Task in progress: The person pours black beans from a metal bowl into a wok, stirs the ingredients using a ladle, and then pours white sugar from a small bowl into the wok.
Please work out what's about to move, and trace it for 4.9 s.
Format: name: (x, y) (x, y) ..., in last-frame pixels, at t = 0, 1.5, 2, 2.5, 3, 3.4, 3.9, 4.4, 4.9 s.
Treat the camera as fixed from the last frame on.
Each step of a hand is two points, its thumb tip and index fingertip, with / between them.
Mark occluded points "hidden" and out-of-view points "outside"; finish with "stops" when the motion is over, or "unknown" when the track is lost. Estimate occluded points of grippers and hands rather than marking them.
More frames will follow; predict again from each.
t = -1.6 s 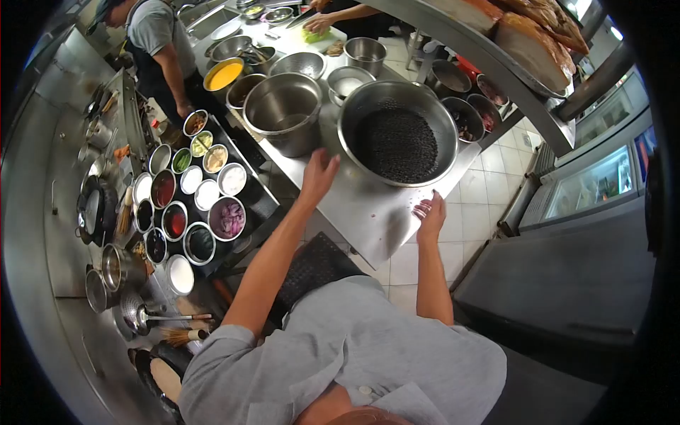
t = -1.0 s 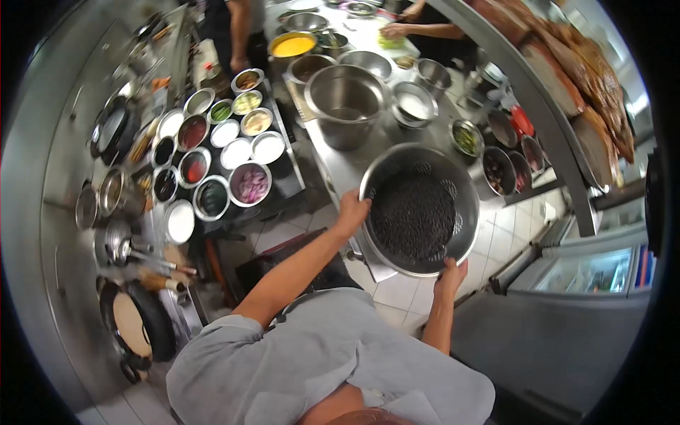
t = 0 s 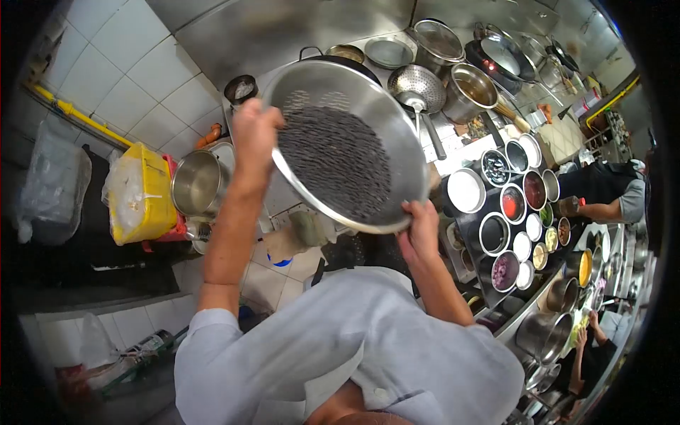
large perforated steel bowl: (345, 146) (272, 84) (264, 73) (274, 56) (260, 55) (249, 60) (251, 59) (250, 58) (243, 72)
left hand: (278, 118)/(273, 120) (238, 48)/(239, 50) (238, 38)/(238, 40) (254, 15)/(250, 18) (243, 12)/(238, 16) (235, 18)/(231, 23) (244, 11)/(243, 12) (261, 5)/(257, 4) (263, 12)/(257, 4)
right hand: (406, 206)/(408, 194) (321, 126)/(323, 125) (316, 117)/(317, 117) (321, 100)/(321, 103) (303, 104)/(304, 104) (291, 108)/(294, 108) (281, 109)/(283, 110) (274, 111)/(276, 111) (269, 120)/(273, 122)

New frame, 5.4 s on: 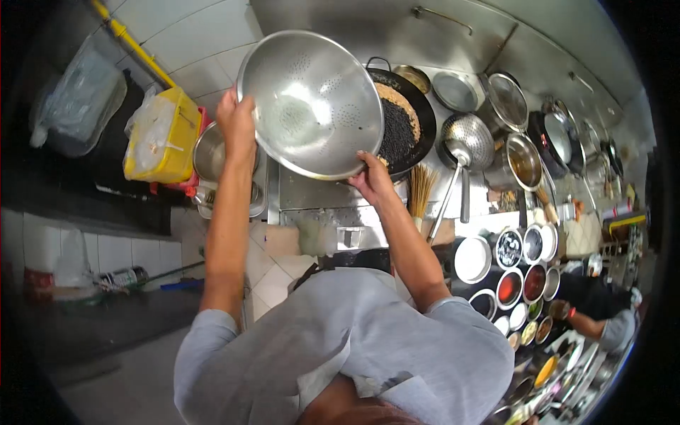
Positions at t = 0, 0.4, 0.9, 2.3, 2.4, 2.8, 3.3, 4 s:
large perforated steel bowl: (311, 104) (398, 184) (448, 373) hidden hidden hidden hidden hidden
long steel ladle with wooden grip: (449, 193) (449, 193) (449, 193) (452, 194) (462, 194) (538, 198) (538, 194) (532, 194)
left hand: (251, 99)/(251, 84) (325, 180)/(328, 162) (431, 321)/(430, 320) (372, 188)/(369, 182) (374, 186)/(371, 183) (378, 182)/(374, 178) stops
right hand: (360, 152)/(352, 152) (407, 256)/(401, 255) (398, 396)/(395, 395) (428, 241)/(433, 244) (436, 242)/(434, 247) (522, 258)/(535, 242) (543, 238)/(548, 223) (551, 217)/(555, 223)

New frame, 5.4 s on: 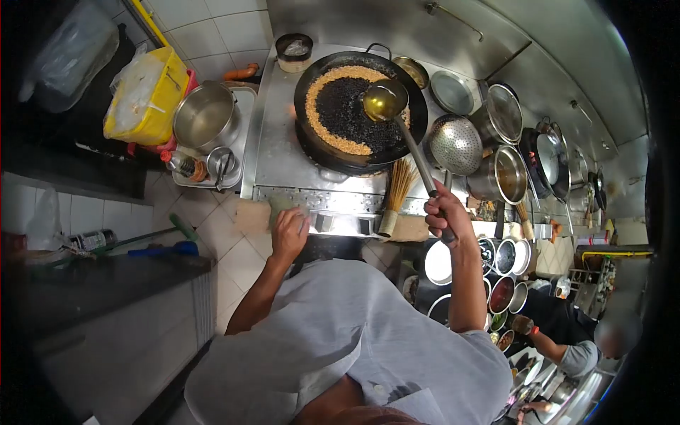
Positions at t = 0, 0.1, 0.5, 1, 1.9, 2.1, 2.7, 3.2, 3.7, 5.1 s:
long steel ladle with wooden grip: (410, 143) (411, 138) (399, 155) (412, 119) (399, 163) (394, 154) (389, 92) (402, 133) (413, 178) (398, 142)
left hand: (309, 219)/(304, 217) (304, 220)/(301, 217) (347, 178)/(341, 170) (356, 170)/(351, 166) (355, 170)/(351, 167) (355, 170)/(351, 166) (354, 170)/(351, 167) (356, 170)/(352, 167) (357, 173)/(353, 168) (307, 195)/(294, 175)
right hand: (435, 198)/(428, 180) (427, 203)/(426, 177) (421, 232)/(424, 194) (423, 183)/(428, 152) (432, 246)/(428, 207) (421, 223)/(418, 190) (416, 136)/(409, 107) (464, 185)/(440, 157) (456, 258)/(446, 221) (415, 233)/(419, 192)

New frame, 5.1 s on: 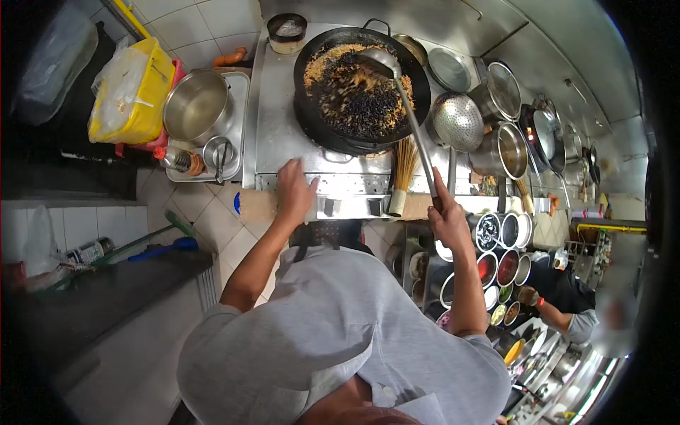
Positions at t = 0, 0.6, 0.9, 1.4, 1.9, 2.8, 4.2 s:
long steel ladle with wooden grip: (413, 122) (416, 168) (409, 150) (439, 160) (407, 151) (407, 125) (392, 129)
grey-green cloth: hidden (290, 196) (334, 155) (362, 150) (364, 154) (362, 153) (356, 152)
large black two-handled wok: (360, 87) (360, 87) (360, 87) (367, 86) (363, 89) (359, 88) (382, 91)
left hand: (317, 180)/(302, 160) (296, 194)/(280, 188) (322, 139)/(323, 148) (355, 134)/(358, 137) (356, 140)/(361, 142) (356, 140)/(357, 141) (349, 135)/(356, 146)
right hand: (435, 214)/(437, 173) (455, 245)/(446, 206) (438, 223)/(438, 187) (487, 231)/(480, 196) (445, 220)/(437, 185) (420, 197)/(424, 164) (412, 204)/(407, 202)

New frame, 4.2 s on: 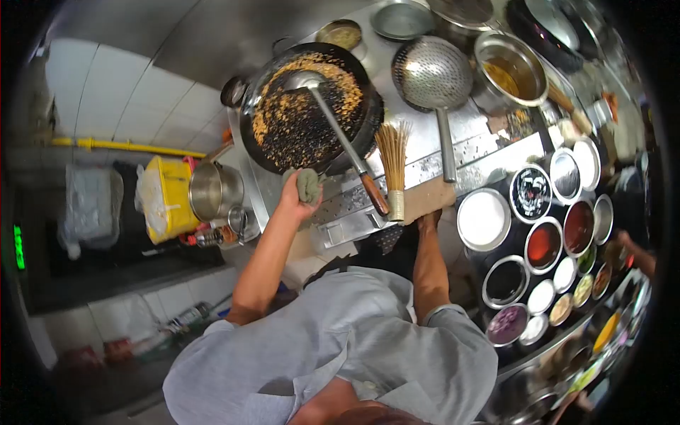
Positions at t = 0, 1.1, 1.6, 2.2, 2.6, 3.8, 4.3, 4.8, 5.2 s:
long steel ladle with wooden grip: (338, 132) (338, 132) (338, 132) (338, 132) (338, 132) (321, 134) (347, 165) (327, 119) (294, 81)
grey-green cloth: (306, 185) (294, 177) (292, 173) (293, 173) (300, 186) (321, 175) stops
large black two-handled wok: (307, 108) (321, 112) (322, 112) (321, 114) (312, 109) (285, 120) (284, 120) (293, 113) (287, 118)
left hand: (299, 170)/(314, 174) (293, 168)/(308, 174) (292, 165)/(305, 170) (293, 164)/(306, 169) (288, 169)/(306, 174) (311, 164)/(318, 163) stops
right hand: (432, 191)/(431, 189) (430, 197)/(437, 196) (428, 196)/(432, 195) (430, 195)/(434, 192) (413, 220)/(420, 213) (364, 218)/(351, 171) (413, 243)/(377, 200) (376, 196)/(357, 153) (324, 114)/(308, 88)

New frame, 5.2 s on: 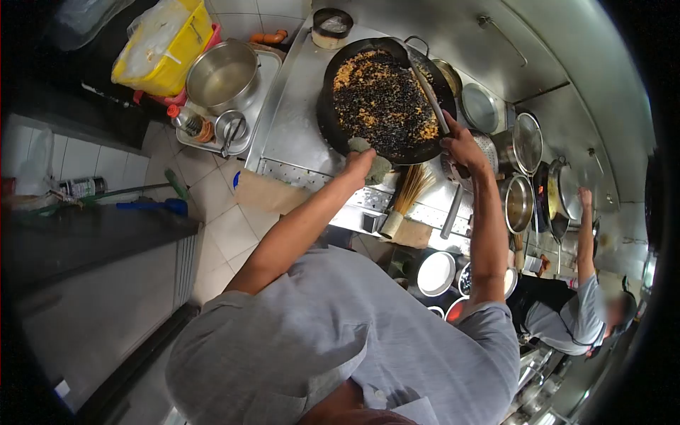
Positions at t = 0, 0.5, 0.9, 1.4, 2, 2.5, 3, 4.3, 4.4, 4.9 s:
long steel ladle with wooden grip: (427, 90) (433, 147) (426, 193) (419, 162) (438, 177) (523, 249) (519, 239) (467, 187) (442, 170) (431, 110)
grey-green cloth: (373, 164) (373, 165) (374, 166) (373, 166) (373, 164) (368, 163) (369, 166) (301, 189) (297, 192) (278, 195)
large black two-handled wok: (387, 100) (389, 102) (392, 103) (395, 102) (402, 105) (408, 111) (413, 112) (394, 102) stops
left hand: (373, 150)/(374, 152) (372, 150)/(373, 154) (370, 150)/(374, 155) (371, 149)/(375, 153) (371, 149)/(376, 155) (366, 147)/(373, 154) (365, 146)/(373, 155) (307, 184)/(293, 174) (296, 193)/(280, 180) (319, 183)/(308, 166)
right hand: (444, 143)/(443, 113) (478, 224)/(467, 190) (451, 279)/(451, 238) (403, 252)/(422, 225) (398, 250)/(420, 230) (496, 283)/(511, 270) (518, 256)/(519, 258) (488, 261)/(488, 262) (465, 237)/(458, 217) (435, 177)/(442, 143)

